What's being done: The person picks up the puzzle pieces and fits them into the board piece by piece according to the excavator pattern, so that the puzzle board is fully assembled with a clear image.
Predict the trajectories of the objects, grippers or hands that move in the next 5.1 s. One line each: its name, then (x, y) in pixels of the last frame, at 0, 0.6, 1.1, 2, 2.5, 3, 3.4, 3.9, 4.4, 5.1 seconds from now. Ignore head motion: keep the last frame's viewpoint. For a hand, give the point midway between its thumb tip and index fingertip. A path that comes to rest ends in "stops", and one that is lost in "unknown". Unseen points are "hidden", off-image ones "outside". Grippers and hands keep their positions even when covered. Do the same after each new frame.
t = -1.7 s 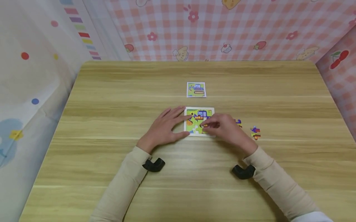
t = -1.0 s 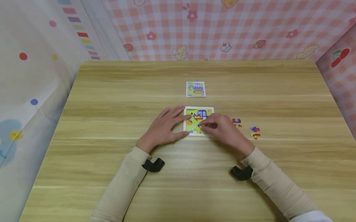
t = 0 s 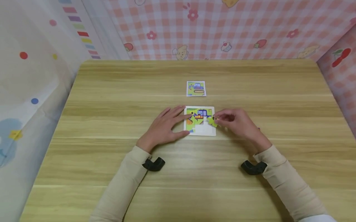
green puzzle piece with a small track end: (212, 121) (210, 123) (201, 127) stops
right hand: (212, 120) (209, 121) (201, 126) (197, 127) (197, 127) (197, 128) (201, 120) (197, 128) (195, 129) (205, 117)

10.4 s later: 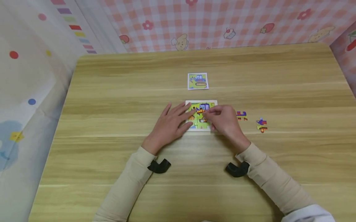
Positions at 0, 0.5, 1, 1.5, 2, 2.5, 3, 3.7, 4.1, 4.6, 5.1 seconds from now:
green puzzle piece with orange track stripe: (201, 113) (201, 113) (201, 113) (200, 112) (200, 112) (200, 112) (201, 113) (232, 129) (235, 126) stops
right hand: (202, 114) (202, 114) (202, 115) (200, 113) (200, 113) (201, 113) (203, 112) (233, 126) (223, 124) (197, 125) (198, 124)

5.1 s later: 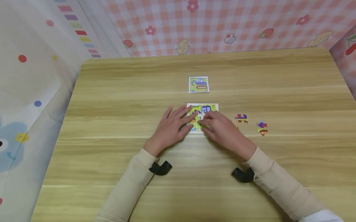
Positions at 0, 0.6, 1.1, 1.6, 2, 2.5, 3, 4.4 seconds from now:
right hand: (198, 126) (200, 126) (199, 127) (200, 129) (200, 118) (202, 117) (209, 113) (205, 118)

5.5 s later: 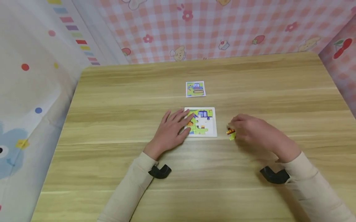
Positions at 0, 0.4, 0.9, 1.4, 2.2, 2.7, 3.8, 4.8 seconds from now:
green puzzle piece with orange track stripe: (231, 133) (231, 134) (232, 133) (233, 132) (211, 127) (208, 129) stops
right hand: (229, 129) (227, 133) (226, 134) (227, 135) (209, 125) (206, 125) (208, 128) (232, 122)

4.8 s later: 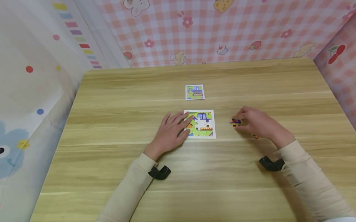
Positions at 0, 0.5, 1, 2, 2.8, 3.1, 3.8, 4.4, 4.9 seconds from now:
elongated purple and red puzzle piece: (236, 123) (235, 122) (235, 123) (226, 116) (200, 121) (199, 122) stops
right hand: (230, 124) (229, 124) (230, 124) (224, 116) (201, 118) (200, 118) (199, 118) (197, 118) (194, 122)

